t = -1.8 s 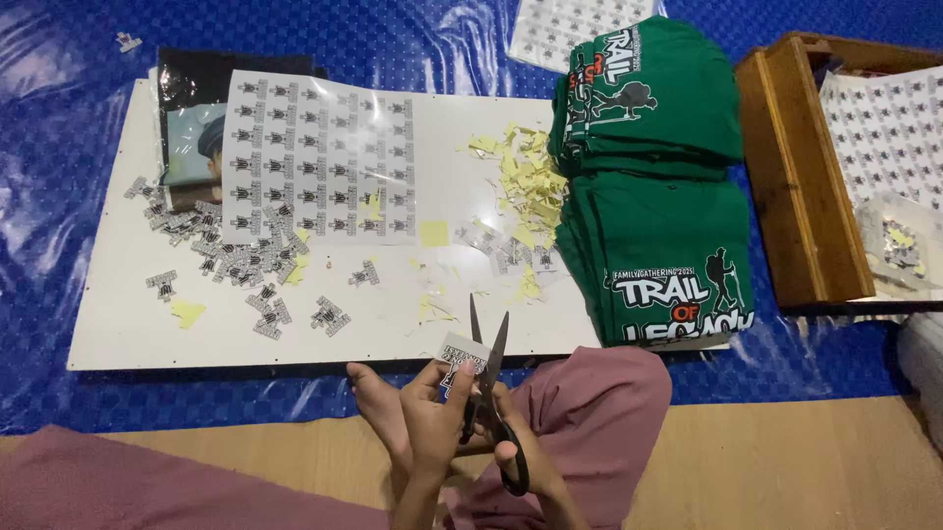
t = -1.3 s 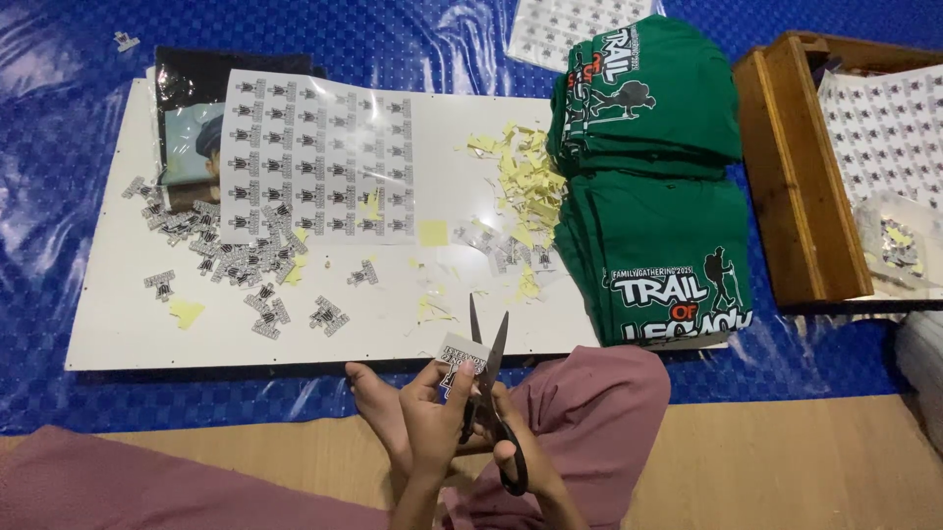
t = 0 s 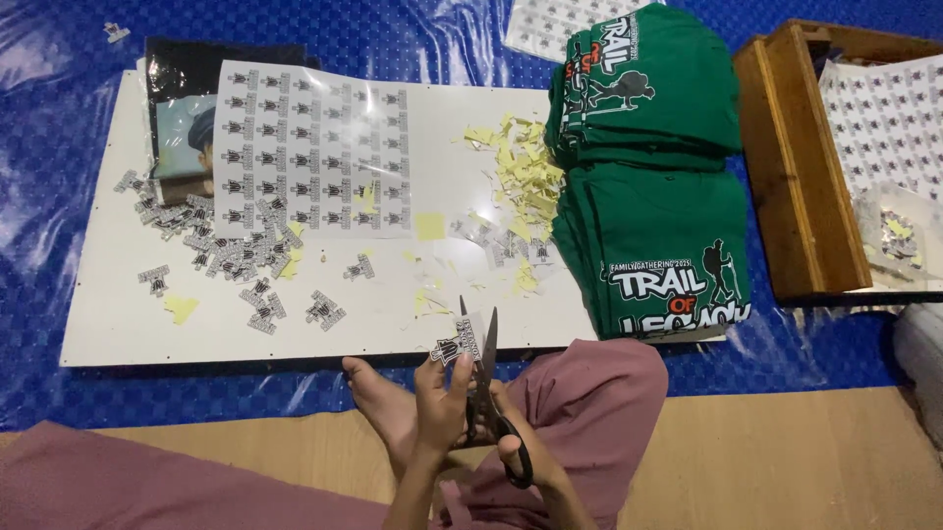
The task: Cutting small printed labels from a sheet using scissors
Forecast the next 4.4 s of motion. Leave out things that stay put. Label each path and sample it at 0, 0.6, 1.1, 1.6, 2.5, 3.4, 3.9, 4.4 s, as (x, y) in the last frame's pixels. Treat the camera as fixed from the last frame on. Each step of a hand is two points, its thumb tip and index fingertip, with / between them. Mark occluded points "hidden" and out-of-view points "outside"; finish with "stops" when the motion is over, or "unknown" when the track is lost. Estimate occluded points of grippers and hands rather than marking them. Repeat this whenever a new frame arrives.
left hand: (465, 356)/(472, 368) (468, 359)/(468, 383) (467, 363)/(469, 387) (467, 364)/(476, 374) (470, 362)/(474, 373) (468, 366)/(469, 387) (473, 369)/(480, 371) (474, 368)/(480, 379)
right hand: (510, 437)/(461, 382) (514, 440)/(466, 371) (514, 442)/(464, 379) (513, 447)/(462, 390) (514, 445)/(468, 382) (516, 452)/(461, 409) (522, 451)/(463, 398) (524, 449)/(466, 387)

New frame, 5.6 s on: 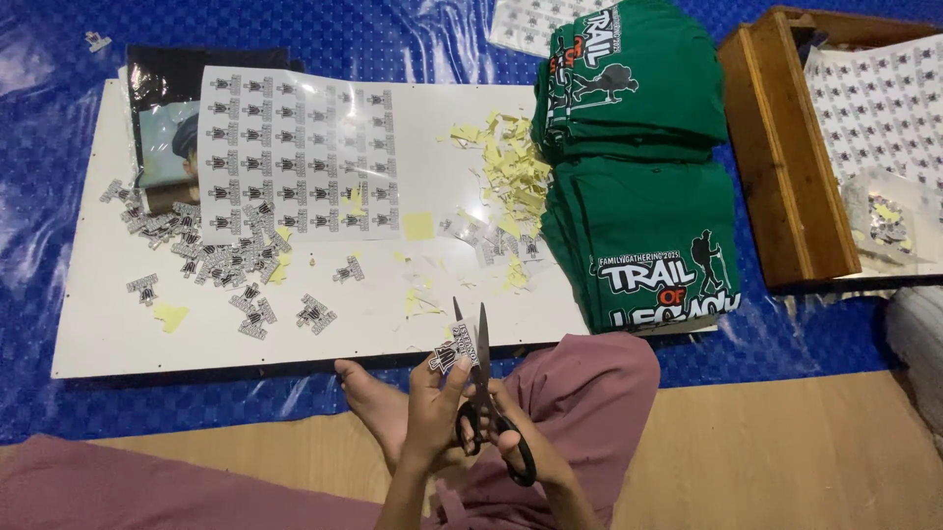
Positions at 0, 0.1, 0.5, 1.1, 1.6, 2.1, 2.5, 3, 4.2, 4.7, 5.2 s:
right hand: (509, 436)/(461, 398) (510, 439)/(461, 399) (514, 439)/(462, 401) (519, 438)/(461, 402) (517, 440)/(464, 405) (521, 441)/(464, 395) (519, 439)/(467, 387) (517, 440)/(462, 388) (518, 440)/(465, 378) (517, 439)/(464, 399) (522, 438)/(467, 376)

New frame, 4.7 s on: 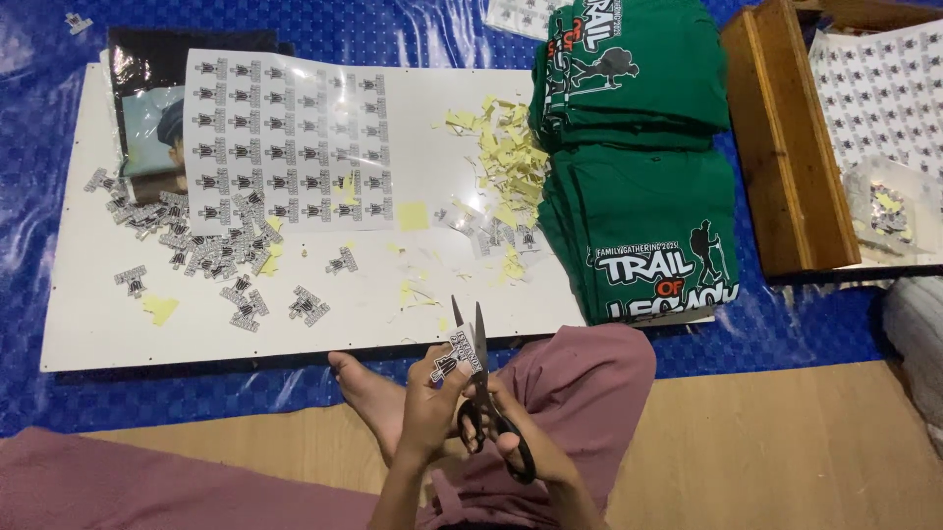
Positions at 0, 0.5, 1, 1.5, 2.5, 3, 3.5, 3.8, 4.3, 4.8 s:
left hand: (467, 361)/(470, 367) (464, 361)/(467, 363) (467, 365)/(469, 363) (470, 364)/(476, 362) (462, 356)/(456, 377) (461, 358)/(457, 380) (459, 361)/(453, 383) (464, 370)/(464, 375) (471, 375)/(470, 370) (478, 374)/(447, 403)
right hand: (511, 438)/(458, 395) (517, 437)/(461, 371) (516, 442)/(461, 377) (515, 438)/(465, 371) (514, 440)/(463, 382) (515, 442)/(464, 389) (516, 446)/(459, 406) (516, 446)/(464, 398) (515, 442)/(463, 378) (512, 444)/(454, 384)

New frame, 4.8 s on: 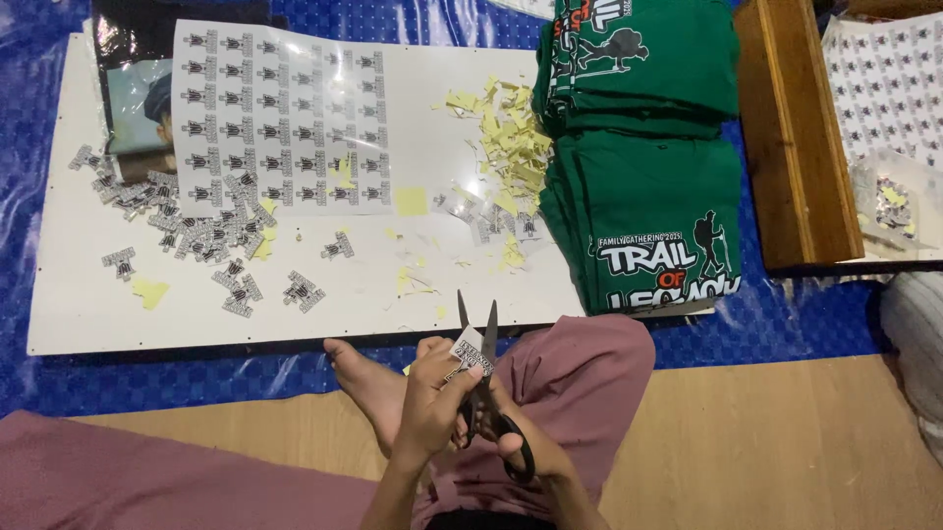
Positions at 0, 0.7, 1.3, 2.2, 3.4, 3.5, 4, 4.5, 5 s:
small printed label: (466, 356) (466, 355) (471, 357) (477, 356) (477, 356) (474, 355) (465, 355) (454, 347) (447, 342)
left hand: (478, 365)/(447, 394) (466, 354)/(454, 384) (470, 358)/(452, 387) (473, 355)/(465, 384) (473, 359)/(468, 384) (472, 356)/(463, 383) (468, 354)/(467, 356) (458, 344)/(454, 359) (448, 341)/(440, 364)
right hand: (514, 438)/(453, 374) (510, 433)/(468, 355) (508, 437)/(473, 362) (512, 432)/(468, 356) (507, 439)/(478, 354) (510, 438)/(479, 361) (505, 439)/(457, 392) (489, 436)/(456, 393) (484, 433)/(456, 378)

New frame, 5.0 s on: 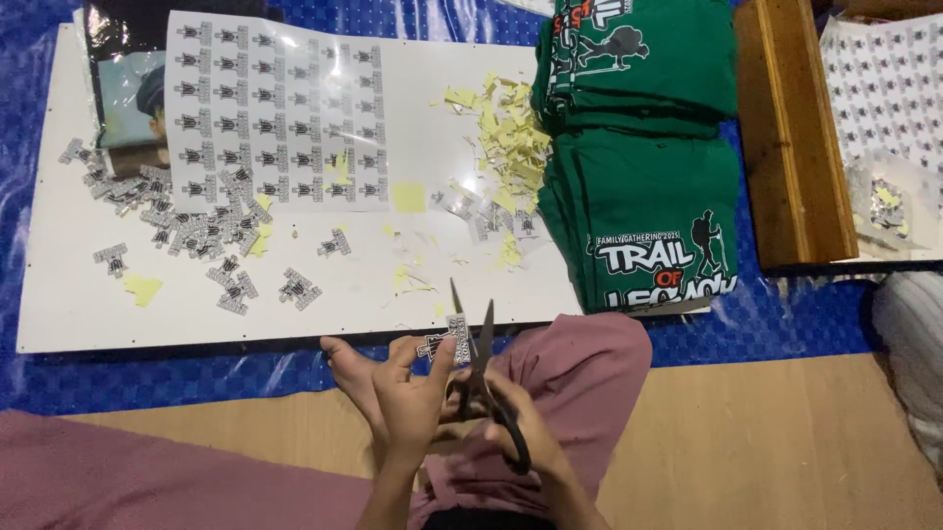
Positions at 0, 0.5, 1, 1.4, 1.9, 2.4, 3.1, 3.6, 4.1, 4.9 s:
small printed label: (446, 342) (451, 344) (453, 340) (453, 342) (447, 341) (439, 344) (443, 344) (465, 342) stops
left hand: (448, 340)/(440, 363) (456, 344)/(453, 359) (455, 340)/(455, 354) (456, 341)/(450, 371) (446, 342)/(433, 375) (436, 341)/(431, 356) (445, 344)/(432, 351) (467, 348)/(462, 348) (457, 345)/(460, 350) (463, 349)/(464, 361)

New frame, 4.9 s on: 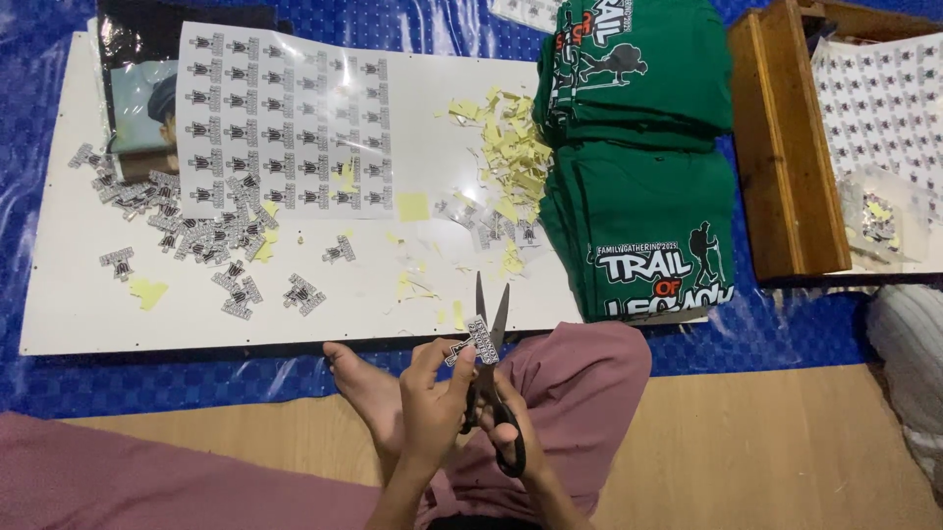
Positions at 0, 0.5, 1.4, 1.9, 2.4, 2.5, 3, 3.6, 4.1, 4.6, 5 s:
small printed label: (473, 344) (476, 347) (465, 348) (465, 348) (456, 356) (457, 357) (463, 360) stops
left hand: (469, 352)/(470, 364) (472, 353)/(473, 358) (463, 350)/(455, 353) (463, 351)/(455, 349) (458, 354)/(459, 358) (460, 353)/(459, 358) (466, 355)/(468, 363) stops
right hand: (508, 432)/(461, 369) (510, 431)/(466, 368) (507, 436)/(460, 389) (503, 436)/(462, 388) (497, 447)/(452, 396) (504, 445)/(454, 385) (506, 446)/(457, 377) (506, 443)/(456, 378) (506, 446)/(457, 377) (507, 446)/(459, 392) (512, 448)/(468, 359)

